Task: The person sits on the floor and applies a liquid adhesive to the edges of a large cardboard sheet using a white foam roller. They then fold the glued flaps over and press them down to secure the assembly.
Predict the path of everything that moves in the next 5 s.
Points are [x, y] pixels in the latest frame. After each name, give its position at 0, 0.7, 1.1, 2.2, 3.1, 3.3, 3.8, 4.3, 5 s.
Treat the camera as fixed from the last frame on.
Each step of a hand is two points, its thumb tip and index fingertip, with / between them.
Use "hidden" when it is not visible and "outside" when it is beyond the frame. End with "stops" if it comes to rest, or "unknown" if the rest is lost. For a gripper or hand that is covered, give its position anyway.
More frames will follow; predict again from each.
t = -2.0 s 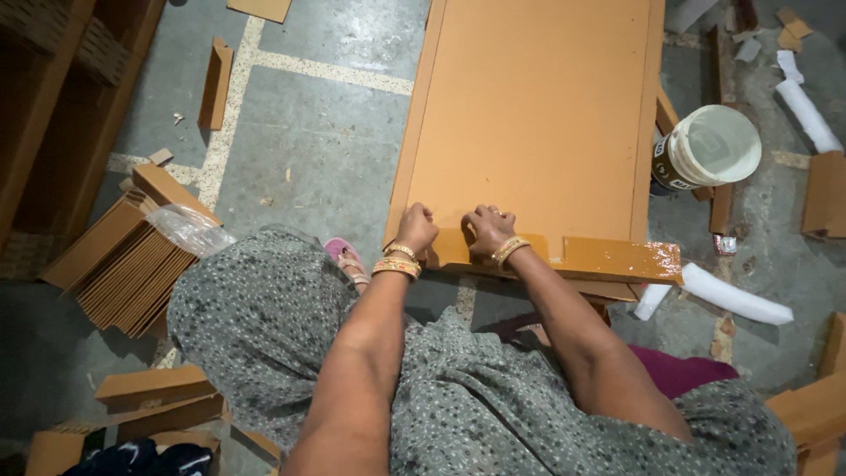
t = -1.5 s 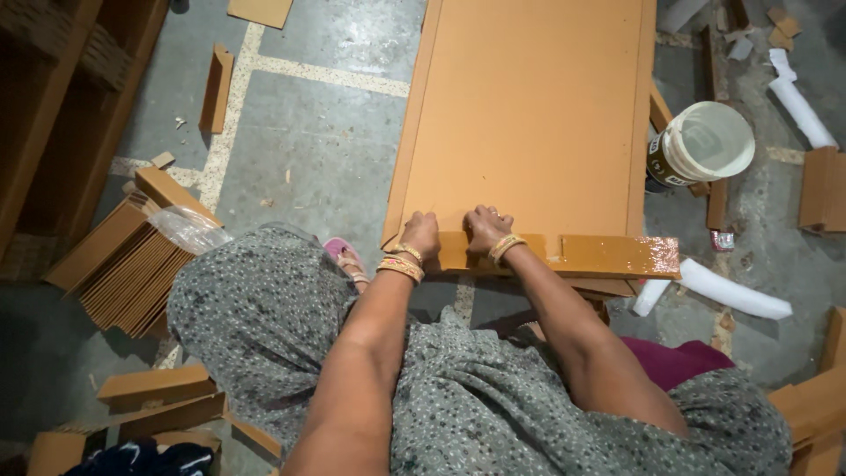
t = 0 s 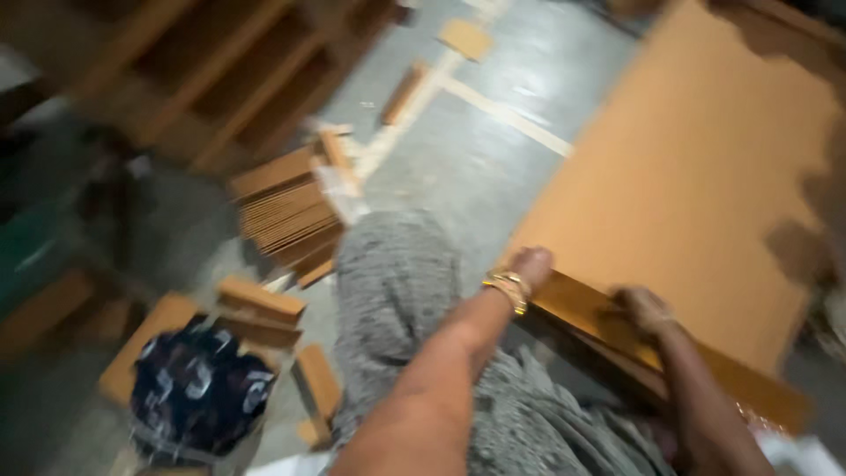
glue-coated folded cardboard edge strip: [668, 354] [651, 338] [633, 332] [631, 321] [622, 304] [624, 297] [625, 288] [576, 275] [565, 279]
left hand: [543, 263]/[541, 267] [576, 280]/[574, 281] [560, 277]/[556, 281] [561, 273]/[564, 273] [556, 268]/[561, 261] [559, 264]/[562, 257] [566, 247]/[565, 247] [580, 239]/[592, 223] [603, 298]/[620, 284]
right hand: [620, 293]/[608, 296] [616, 295]/[614, 296] [622, 298]/[622, 307] [576, 285]/[578, 287] [756, 362]/[765, 358] [760, 361]/[760, 360] [766, 360]/[760, 356] [735, 364]/[734, 362] [687, 361]/[708, 345]

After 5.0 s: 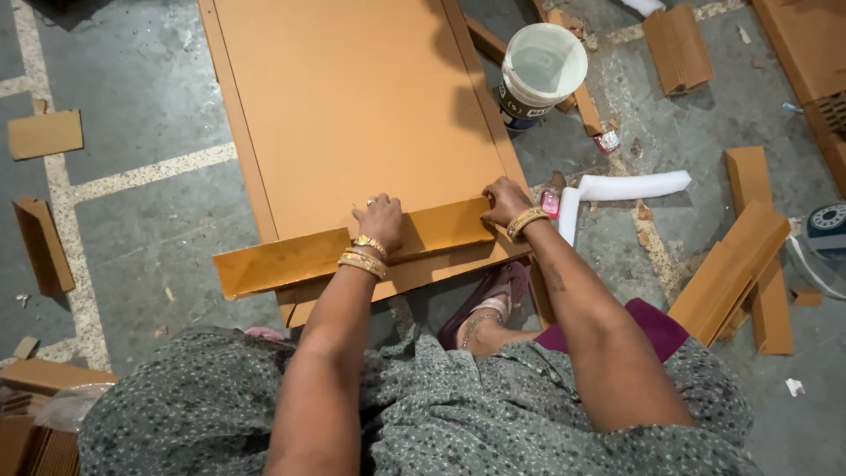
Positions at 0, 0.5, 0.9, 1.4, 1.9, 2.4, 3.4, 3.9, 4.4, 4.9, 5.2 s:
glue-coated folded cardboard edge strip: [357, 246] [357, 246] [358, 249] [357, 246] [355, 247] [358, 247] [360, 241] [359, 240] [375, 227] [371, 228] [373, 219]
left hand: [392, 236]/[394, 212] [437, 213]/[436, 211] [455, 202]/[454, 206] [456, 203]/[459, 200] [406, 211]/[408, 213] [409, 207]/[410, 210] [389, 214]/[390, 221] [389, 215]/[391, 217] [290, 202]/[241, 188] [246, 231]/[230, 251] [244, 233]/[222, 256]
right hand: [484, 219]/[485, 194] [478, 216]/[479, 202] [479, 211]/[481, 204] [476, 208]/[480, 198] [452, 215]/[447, 200] [439, 213]/[443, 208] [422, 217]/[425, 213] [419, 218]/[422, 215] [488, 192]/[520, 178] [498, 208]/[506, 212] [502, 207]/[509, 208]

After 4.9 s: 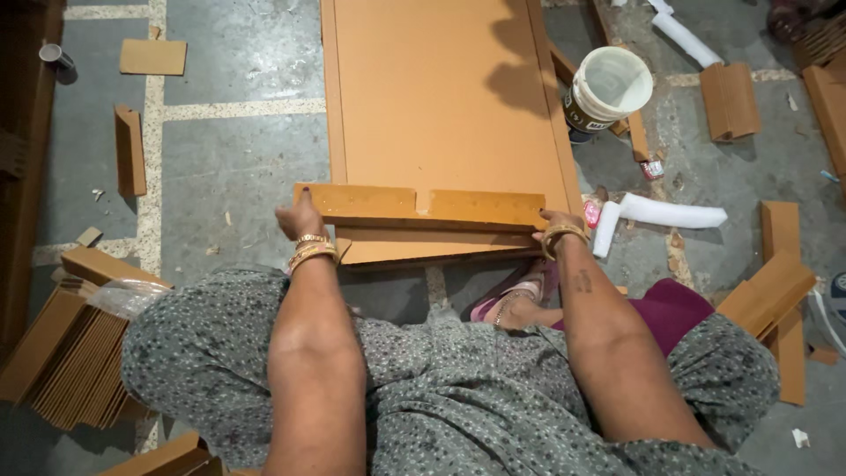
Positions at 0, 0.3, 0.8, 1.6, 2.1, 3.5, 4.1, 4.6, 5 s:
glue-coated folded cardboard edge strip: [422, 208] [423, 200] [424, 201] [442, 189] [478, 203] [463, 230] stops
left hand: [307, 190]/[287, 207] [303, 192]/[277, 211] [305, 201]/[302, 201] [326, 190]/[314, 188] [364, 190]/[351, 208] [368, 247]/[364, 243] [361, 236]/[372, 236] [372, 230]/[373, 230] [373, 235]/[371, 236]
right hand: [544, 210]/[549, 216] [547, 210]/[552, 213] [544, 213]/[545, 212] [568, 205]/[568, 201] [608, 197]/[625, 197] [572, 214]/[574, 218] [572, 215]/[575, 218] [550, 208]/[557, 213] [552, 204]/[559, 203]

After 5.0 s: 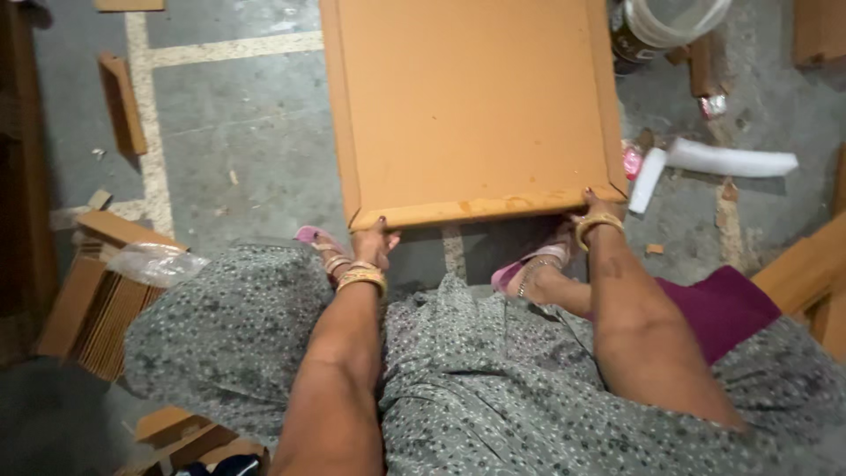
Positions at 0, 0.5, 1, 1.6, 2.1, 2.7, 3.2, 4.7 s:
left hand: [384, 214]/[383, 213] [387, 217]/[388, 217] [390, 218]/[380, 213] [386, 211]/[380, 210] [425, 221]/[428, 224] [425, 221]/[424, 221] [427, 223]/[433, 223] [432, 221]/[433, 227]
right hand: [587, 186]/[595, 184] [584, 194]/[607, 197] [587, 189]/[602, 185] [579, 190]/[595, 198] [527, 213]/[540, 210] [524, 207]/[526, 209] [530, 203]/[531, 199] [511, 214]/[513, 215]

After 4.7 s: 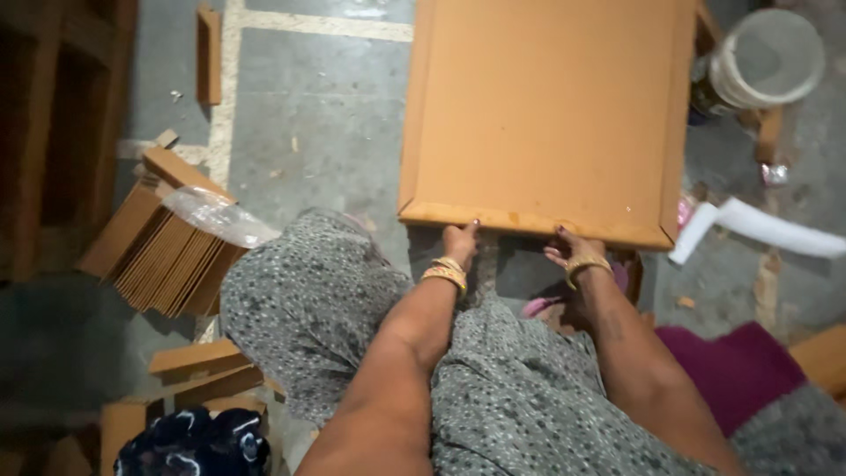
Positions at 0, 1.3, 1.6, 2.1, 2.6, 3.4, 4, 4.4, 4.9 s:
left hand: [477, 221]/[476, 227] [428, 212]/[426, 213] [426, 201]/[428, 202] [433, 197]/[432, 198] [431, 203]/[429, 204] [434, 210]/[413, 202] [439, 202]/[402, 200] stops
right hand: [559, 227]/[560, 228] [613, 217]/[612, 217] [614, 210]/[612, 208] [637, 209]/[646, 213] [634, 206]/[639, 209] [653, 207]/[652, 220] [629, 206]/[668, 206] [458, 235]/[477, 192] [580, 236]/[624, 197]

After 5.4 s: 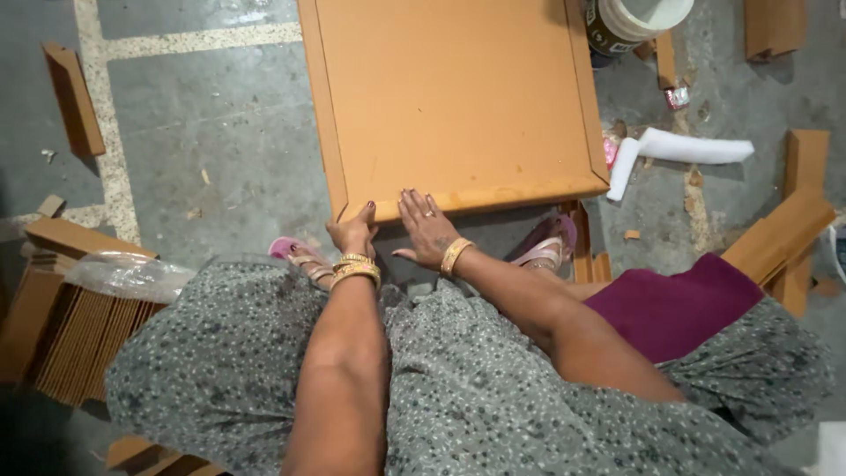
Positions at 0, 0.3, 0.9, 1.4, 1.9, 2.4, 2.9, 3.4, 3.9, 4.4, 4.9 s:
left hand: [371, 205]/[338, 210] [373, 205]/[339, 212] [374, 206]/[338, 215] [374, 205]/[341, 214] [373, 205]/[343, 213] [371, 202]/[340, 211] [387, 206]/[340, 189] [495, 209]/[487, 171] [404, 192]/[368, 161] [407, 186]/[371, 158] [455, 208]/[441, 171]
right hand: [395, 252]/[402, 198] [458, 246]/[457, 199] [416, 246]/[437, 194] [522, 214]/[560, 173] [419, 258]/[408, 209] [519, 205]/[523, 160] [408, 243]/[404, 198] [535, 187]/[570, 154] [414, 221]/[428, 176] [516, 171]/[544, 141] [510, 179]/[533, 149]

